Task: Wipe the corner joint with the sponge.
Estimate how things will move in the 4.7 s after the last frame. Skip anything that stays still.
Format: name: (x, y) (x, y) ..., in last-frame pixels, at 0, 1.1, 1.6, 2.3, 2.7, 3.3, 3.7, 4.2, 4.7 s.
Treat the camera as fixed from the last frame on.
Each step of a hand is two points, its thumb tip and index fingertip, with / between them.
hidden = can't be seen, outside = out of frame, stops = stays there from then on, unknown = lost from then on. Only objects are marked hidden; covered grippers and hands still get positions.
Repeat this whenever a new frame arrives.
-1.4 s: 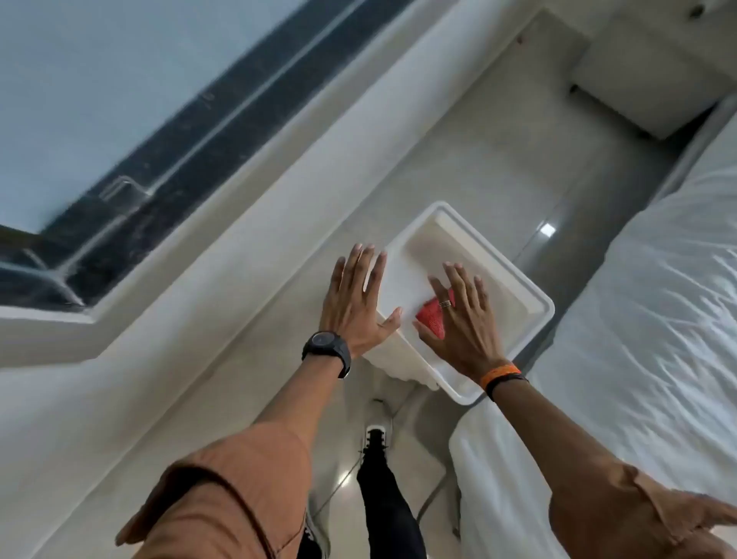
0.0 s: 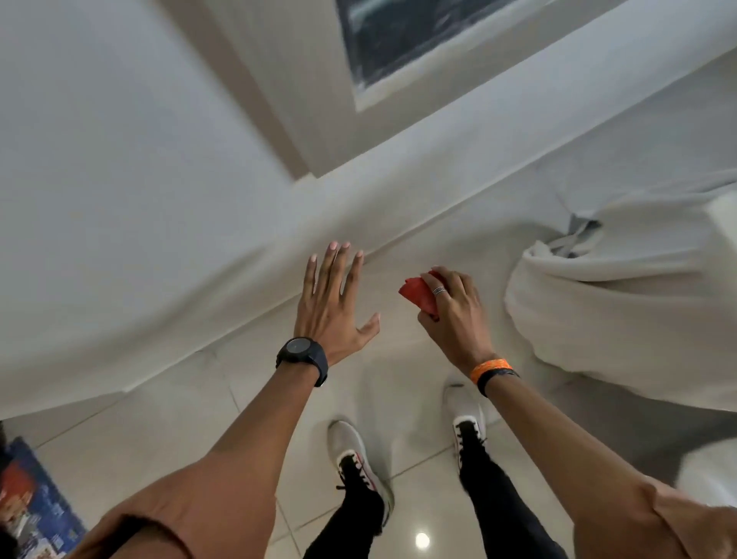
red sponge: (420, 295) (372, 264) (350, 276) (327, 289) (347, 278) (340, 283) (306, 302) (356, 273) (298, 313)
left hand: (375, 313)/(356, 253) (308, 302)/(320, 276) (301, 304)/(315, 277) stops
right hand: (428, 315)/(428, 278) (363, 274)/(378, 265) (346, 286)/(355, 277) (320, 299)/(328, 291) (343, 284)/(352, 278) (339, 286)/(344, 281) (308, 312)/(309, 307) (352, 281)/(358, 274) (304, 321)/(301, 314)

